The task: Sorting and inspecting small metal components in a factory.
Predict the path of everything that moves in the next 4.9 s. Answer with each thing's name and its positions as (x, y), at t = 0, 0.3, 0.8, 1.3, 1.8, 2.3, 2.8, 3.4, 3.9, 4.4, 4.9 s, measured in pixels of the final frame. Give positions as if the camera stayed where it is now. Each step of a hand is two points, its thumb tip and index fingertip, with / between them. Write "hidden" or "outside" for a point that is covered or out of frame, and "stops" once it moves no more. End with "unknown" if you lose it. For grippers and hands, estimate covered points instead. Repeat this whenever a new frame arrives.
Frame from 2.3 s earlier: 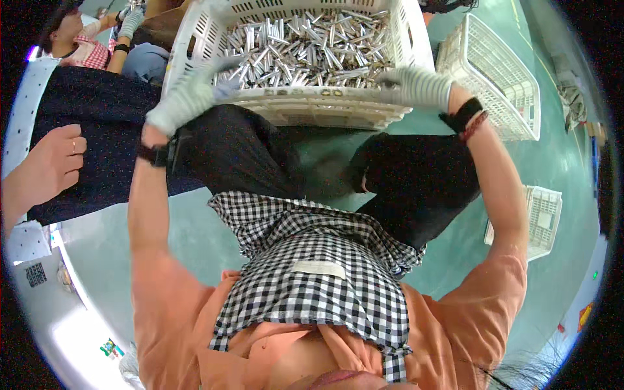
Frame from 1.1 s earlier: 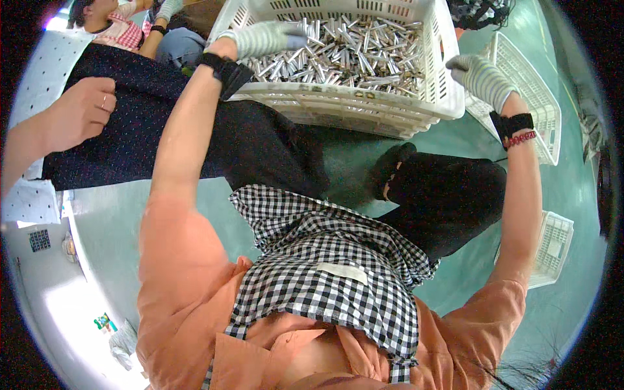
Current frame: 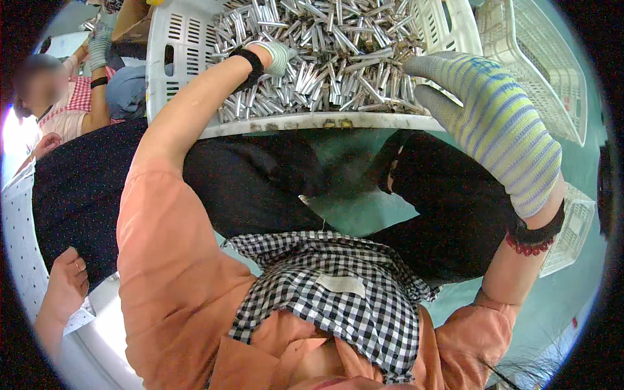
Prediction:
clear tape roll: hidden hidden hidden hidden hidden hidden (229, 226) (284, 186) (257, 168) (201, 15) outside
small silver metal tube: hidden (308, 44) (371, 30) (375, 31) (371, 38) hidden hidden hidden hidden hidden hidden
left hand: (279, 66)/(292, 53) (296, 40)/(291, 27) (385, 66)/(384, 31) (380, 65)/(389, 31) (366, 43)/(370, 35) (341, 41)/(371, 33) (134, 129)/(152, 108) (280, 186)/(271, 173) (249, 167)/(246, 162) (180, 38)/(189, 30) outside
right hand: (418, 94)/(410, 64) (414, 78)/(403, 46) (361, 66)/(362, 46) (358, 56)/(351, 37) (362, 60)/(342, 35) (379, 54)/(348, 33) (366, 68)/(350, 50) (389, 89)/(377, 69) (398, 86)/(389, 80) (370, 90)/(365, 88) (358, 105)/(364, 93)

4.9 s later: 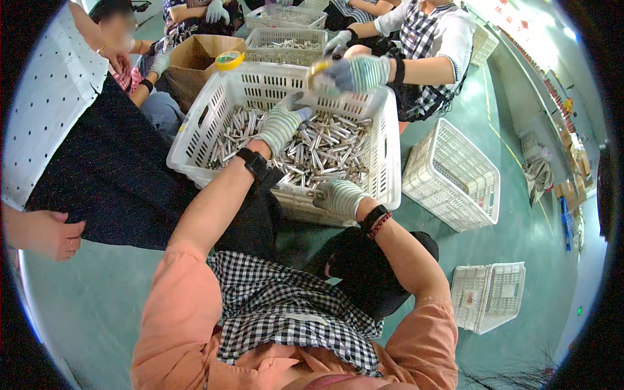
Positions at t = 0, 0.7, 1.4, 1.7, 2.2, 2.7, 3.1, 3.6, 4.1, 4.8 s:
left hand: (314, 110)/(312, 103) (323, 164)/(322, 160) (316, 161)/(314, 157) (313, 166)/(312, 160) (318, 164)/(314, 159) (319, 164)/(314, 157) (315, 164)/(311, 159) (307, 161)/(305, 158) (311, 162)/(307, 155) (318, 156)/(315, 152)

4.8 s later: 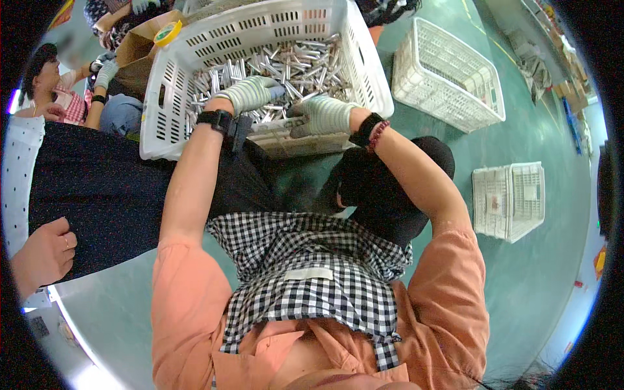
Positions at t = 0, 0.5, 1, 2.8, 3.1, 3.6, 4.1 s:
left hand: (282, 90)/(279, 87) (301, 52)/(312, 63) (263, 28)/(260, 41) (322, 224)/(331, 197) (310, 246)/(310, 224) (329, 221)/(312, 192) (313, 235)/(297, 206)
right hand: (297, 128)/(296, 115) (296, 63)/(290, 61) (270, 54)/(264, 50) (356, 223)/(310, 189) (389, 262)/(330, 213) (357, 193)/(324, 178) (355, 238)/(309, 206)

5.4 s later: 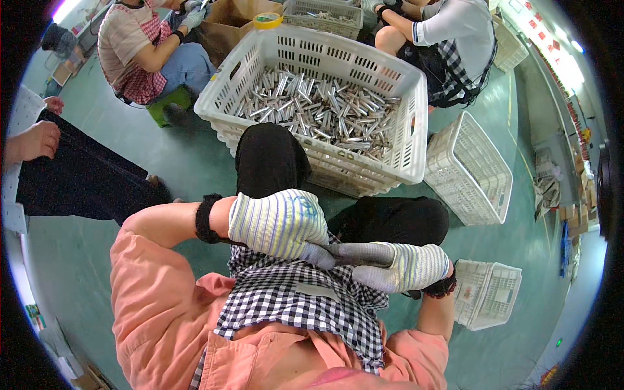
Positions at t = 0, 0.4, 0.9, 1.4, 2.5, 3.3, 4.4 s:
left hand: (325, 267)/(317, 250) (329, 244)/(325, 223) (331, 225)/(332, 215) (362, 259)/(346, 231) (337, 190)/(339, 179) (209, 100)/(199, 97) (187, 116)/(190, 95)
right hand: (359, 278)/(339, 253) (356, 241)/(340, 226) (346, 239)/(336, 222) (371, 178)/(377, 158) (406, 163)/(413, 136) (423, 173)/(424, 173) (451, 173)/(449, 165)

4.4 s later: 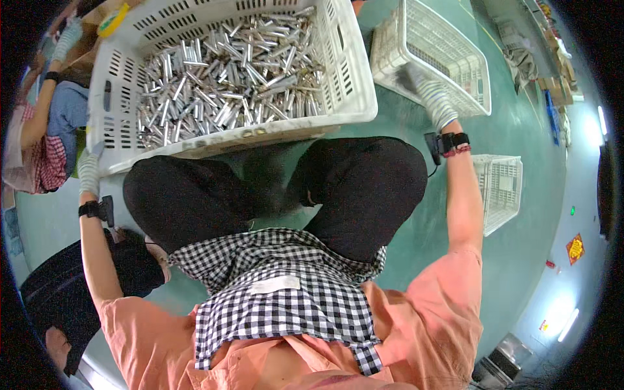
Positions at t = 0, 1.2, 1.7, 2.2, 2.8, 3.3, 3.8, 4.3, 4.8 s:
empty white plastic crate: (431, 58) (419, 107) (440, 120) stops
left hand: (106, 164)/(96, 143) (104, 109)/(93, 109) (86, 125)/(79, 124) (122, 137)/(108, 132) (115, 151)/(104, 138) (114, 151)/(99, 139) (112, 138)/(102, 139) (113, 124)/(106, 126) (113, 121)/(107, 123)
right hand: (408, 72)/(404, 63) (436, 189)/(439, 180) (349, 79)/(353, 40) (368, 53)/(370, 37) (371, 47)/(371, 35) (369, 47)/(377, 20) (363, 24)/(373, 18) (364, 20)/(375, 15) (365, 18)/(375, 16)

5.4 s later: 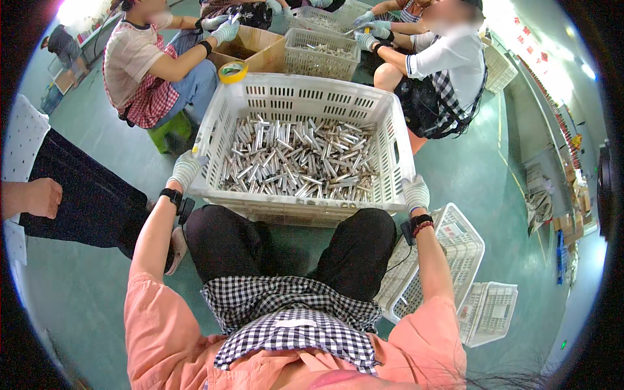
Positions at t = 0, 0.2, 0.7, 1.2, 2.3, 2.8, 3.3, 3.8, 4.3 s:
small silver metal tube: hidden hidden hidden hidden hidden hidden (346, 172) (337, 150) (323, 149)
left hand: (206, 157)/(200, 154) (206, 158)/(201, 154) (203, 159)/(198, 155) (206, 156)/(200, 154) (202, 151)/(194, 151) (202, 155)/(196, 153) (201, 160)/(195, 159) (196, 160)/(188, 154) (248, 150)/(252, 134)
right hand: (406, 179)/(414, 176) (405, 179)/(414, 176) (404, 179)/(412, 176) (407, 177)/(415, 173) (406, 175)/(416, 173) (395, 157)/(403, 142) (353, 180)/(346, 173) (339, 159)/(336, 153) (308, 163)/(302, 151)

